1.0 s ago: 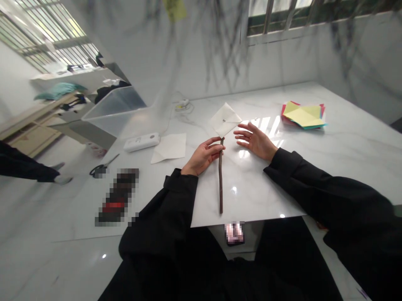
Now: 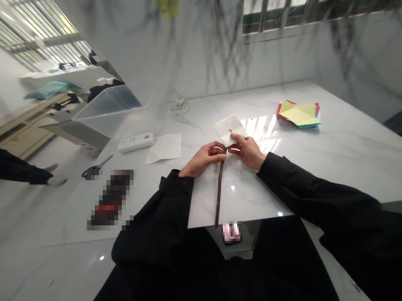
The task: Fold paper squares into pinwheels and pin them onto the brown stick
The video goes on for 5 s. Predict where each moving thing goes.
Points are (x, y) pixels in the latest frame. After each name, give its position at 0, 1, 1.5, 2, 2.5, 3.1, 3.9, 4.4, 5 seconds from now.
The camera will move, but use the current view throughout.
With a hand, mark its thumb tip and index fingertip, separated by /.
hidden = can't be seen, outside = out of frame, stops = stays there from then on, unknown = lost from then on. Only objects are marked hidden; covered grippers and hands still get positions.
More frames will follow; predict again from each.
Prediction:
brown stick: (219, 187) (221, 186) (217, 175) (214, 170) (212, 173) (211, 172) (211, 171) (216, 163) (224, 167)
white paper pinwheel: (230, 130) (235, 129) (221, 121) (219, 119) (224, 122) (222, 121) (222, 121) (210, 110) (202, 119)
left hand: (228, 158)/(225, 152) (231, 157)/(228, 151) (221, 145)/(217, 140) (219, 143)/(214, 140) (220, 145)/(216, 142) (219, 144)/(215, 141) (220, 145)/(215, 141) (213, 137)/(210, 134) (200, 125)/(200, 124)
right hand: (229, 133)/(230, 138) (232, 133)/(236, 135) (240, 122)/(237, 129) (237, 127)/(229, 138) (237, 127)/(236, 138) (236, 129)/(241, 148) (233, 130)/(232, 138) (222, 159)/(219, 166) (222, 175)/(226, 181)

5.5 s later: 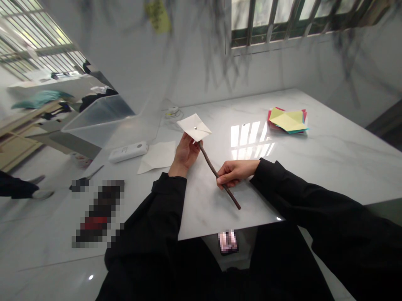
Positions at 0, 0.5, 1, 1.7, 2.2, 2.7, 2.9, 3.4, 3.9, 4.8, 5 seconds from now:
brown stick: (217, 176) (217, 183) (212, 190) (209, 191) (244, 181) stops
white paper pinwheel: (195, 127) (200, 131) (207, 136) (207, 137) (217, 132) (211, 139) (211, 139) (211, 140) (207, 141) (211, 142) (213, 139)
left hand: (194, 129)/(193, 128) (196, 132)/(199, 129) (205, 135)/(207, 135) (206, 137)/(208, 134) (214, 142)/(213, 142) (212, 140)/(210, 138) (210, 142)/(208, 138) (212, 142)/(209, 138) (207, 142)/(203, 138) (204, 136)/(205, 137) (209, 139)/(208, 139)
right hand: (216, 185)/(221, 191) (215, 130)/(211, 141) (213, 140)/(212, 140) (213, 141)/(213, 140) (221, 134)/(221, 135) (216, 141)/(217, 143) (216, 141)/(217, 143) (214, 141)/(215, 136) (213, 145)/(214, 146) (220, 135)/(219, 131) (217, 143)/(214, 130)

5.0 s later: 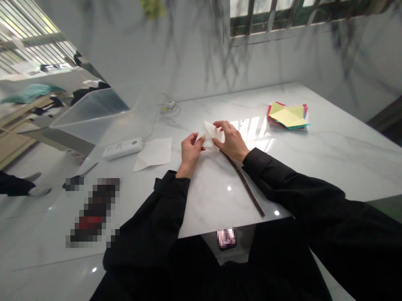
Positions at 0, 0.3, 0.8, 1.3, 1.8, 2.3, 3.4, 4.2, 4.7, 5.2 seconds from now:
white paper pinwheel: (210, 135) (213, 138) (212, 139) (206, 139) (201, 137) (200, 137) (197, 144) (155, 152) stops
left hand: (206, 136)/(205, 135) (210, 140)/(208, 134) (208, 144)/(209, 134) (198, 131)/(201, 138) (186, 126)/(187, 143) (185, 126)/(186, 142) (191, 135)/(195, 137) (166, 162)/(167, 153) (163, 163)/(160, 150) (168, 160)/(162, 148)
right hand: (215, 139)/(212, 126) (219, 138)/(219, 129) (222, 130)/(221, 130) (213, 145)/(211, 126) (215, 137)/(219, 138) (216, 141)/(216, 141) (213, 149)/(206, 137) (210, 149)/(206, 142) (211, 149)/(206, 144) (211, 150)/(207, 148)

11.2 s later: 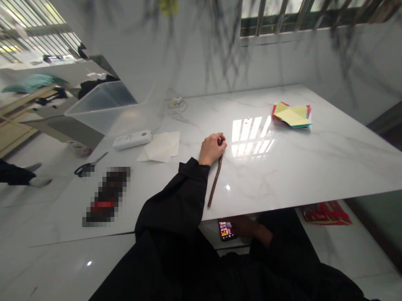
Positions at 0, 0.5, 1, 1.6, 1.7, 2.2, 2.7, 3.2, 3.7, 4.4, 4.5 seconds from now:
left hand: (223, 143)/(225, 142) (223, 143)/(225, 142) (223, 143)/(225, 142) (223, 143)/(224, 141) (223, 142)/(224, 141) (222, 143)/(224, 142) (222, 143)/(224, 141) (222, 143)/(224, 142) (221, 142)/(223, 141) (210, 135)/(210, 135) (210, 135)/(210, 134)

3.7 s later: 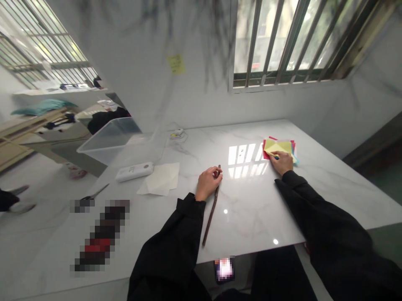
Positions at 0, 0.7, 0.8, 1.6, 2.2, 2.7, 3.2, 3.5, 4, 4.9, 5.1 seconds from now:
yellow paper square: (278, 149) (279, 148) (281, 146) (214, 165) (225, 169) (221, 170) (224, 174) (226, 176) (228, 171) (221, 171) (220, 172)
left hand: (221, 175)/(222, 173) (211, 170)/(210, 168) (211, 170)/(210, 168) (212, 168)/(210, 163) (205, 165)/(209, 164) (213, 170)/(205, 160) (219, 173)/(215, 171) (223, 177)/(219, 174) (219, 172)/(216, 167) (221, 177)/(212, 162) (221, 177)/(218, 170)
right hand: (270, 154)/(271, 153) (276, 151)/(274, 154) (278, 150)/(276, 152) (230, 167)/(232, 158) (233, 169)/(230, 169) (239, 159)/(228, 168) (229, 174)/(225, 174) (227, 177)/(224, 176) (228, 171)/(226, 169) (223, 173)/(219, 175) (221, 176)/(219, 177)

